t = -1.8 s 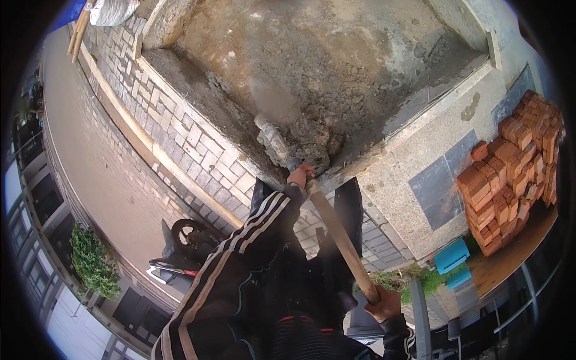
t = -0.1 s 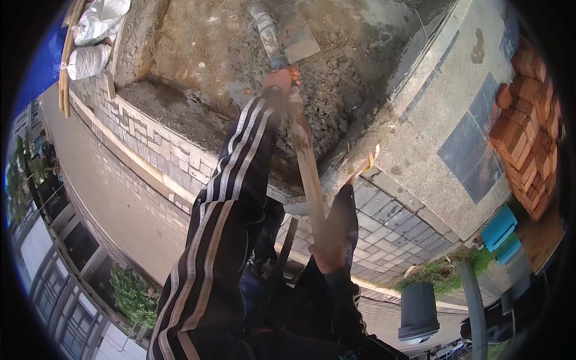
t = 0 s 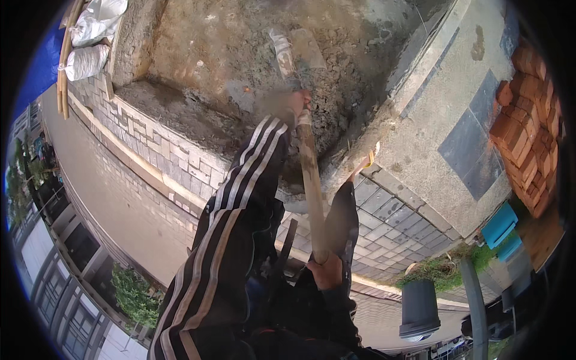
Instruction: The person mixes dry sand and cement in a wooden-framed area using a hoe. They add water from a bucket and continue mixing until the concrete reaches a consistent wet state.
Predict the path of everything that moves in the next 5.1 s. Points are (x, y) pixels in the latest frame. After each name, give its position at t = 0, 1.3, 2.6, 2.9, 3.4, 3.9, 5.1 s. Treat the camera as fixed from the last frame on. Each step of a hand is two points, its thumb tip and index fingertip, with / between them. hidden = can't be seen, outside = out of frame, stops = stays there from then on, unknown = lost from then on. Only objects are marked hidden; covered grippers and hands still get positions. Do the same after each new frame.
wooden-handled hoe: (303, 119) (347, 105) (299, 165) (385, 30) (402, 35) (295, 99) (290, 148)
left hand: (263, 90)/(268, 94) (355, 89)/(354, 91) (303, 128)/(301, 132) (390, 4)/(385, 12) (396, 9)/(375, 16) (310, 76)/(304, 91) (280, 104)/(285, 107)
right hand: (299, 265)/(304, 253) (280, 259)/(286, 254) (345, 284)/(351, 277) (346, 197)/(354, 182) (381, 153)/(362, 160) (251, 250)/(247, 253) (354, 272)/(358, 261)

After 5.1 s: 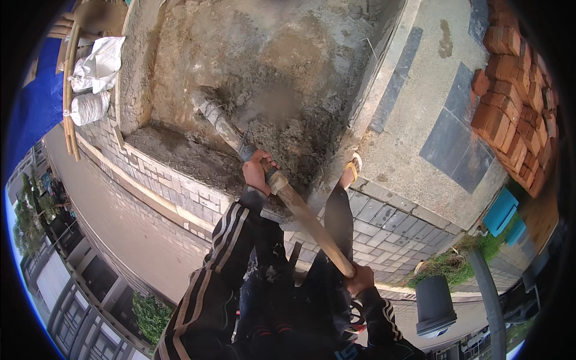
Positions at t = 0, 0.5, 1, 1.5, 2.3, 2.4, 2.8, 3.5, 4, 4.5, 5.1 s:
wooden-handled hoe: (278, 183) (298, 58) (302, 160) (282, 223) (144, 203) (174, 173) (290, 198) (308, 238) (233, 177) (202, 103) (258, 193)
left hand: (266, 152)/(270, 154) (308, 42)/(306, 41) (318, 138)/(317, 140) (280, 182)/(287, 179) (128, 176)/(131, 178) (166, 151)/(170, 151) (292, 168)/(297, 168) (292, 246)/(284, 243) (218, 152)/(221, 154) (208, 81)/(209, 84) (268, 164)/(271, 166)
right hand: (342, 275)/(347, 266) (278, 177)/(280, 179) (262, 262)/(262, 265) (325, 354)/(335, 341) (294, 281)/(300, 261) (284, 271)/(291, 253) (345, 315)/(358, 300) (399, 224)/(399, 219) (297, 267)/(305, 255) (229, 189)/(238, 173) (296, 321)/(308, 303)

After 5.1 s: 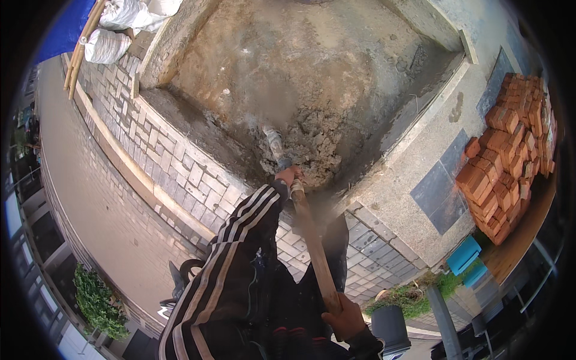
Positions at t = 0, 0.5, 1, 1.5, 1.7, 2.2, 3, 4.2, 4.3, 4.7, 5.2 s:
wooden-handled hoe: (297, 190) (331, 242) (276, 103) (316, 202) (321, 237) (330, 265) (236, 141) (313, 209) (307, 214) (324, 244) (316, 196)
left hand: (299, 168)/(302, 170) (338, 241)/(336, 240) (278, 67)/(280, 72) (314, 177)/(317, 182) (310, 208)/(315, 209) (330, 246)/(326, 247) (236, 126)/(238, 128) (309, 177)/(308, 184) (304, 179)/(304, 185) (326, 234)/(324, 234) (320, 182)/(321, 185)
right hand: (325, 314)/(335, 297) (390, 256)/(391, 251) (325, 253)/(332, 244) (330, 321)/(336, 311) (372, 314)/(377, 303) (387, 313)/(390, 307) (285, 250)/(292, 238) (315, 335)/(318, 327) (322, 339)/(325, 329) (370, 289)/(375, 283) (344, 300)/(351, 290)

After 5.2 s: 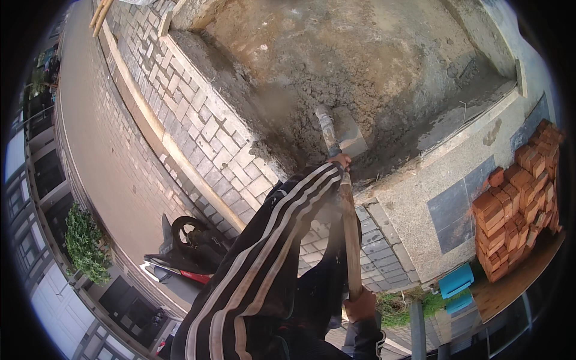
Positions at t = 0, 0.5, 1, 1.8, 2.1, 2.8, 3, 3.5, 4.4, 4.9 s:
wooden-handled hoe: (346, 180) (289, 53) (385, 191) (363, 180) (311, 177) (356, 178) (387, 200) (370, 215) (262, 172) (265, 155)
left hand: (350, 166)/(351, 170) (282, 20)/(291, 22) (376, 172)/(380, 175) (325, 169)/(314, 173) (268, 166)/(271, 172) (329, 163)/(323, 168) (374, 188)/(374, 189) (358, 189)/(359, 191) (264, 162)/(267, 161) (269, 144)/(276, 143)
right hand: (346, 300)/(355, 291) (326, 217)/(338, 203) (418, 291)/(424, 282) (440, 273)/(444, 262) (442, 250)/(444, 238) (459, 262)/(460, 245) (456, 291)/(461, 278) (429, 319)/(438, 309) (299, 185)/(293, 168) (290, 168)/(290, 151)

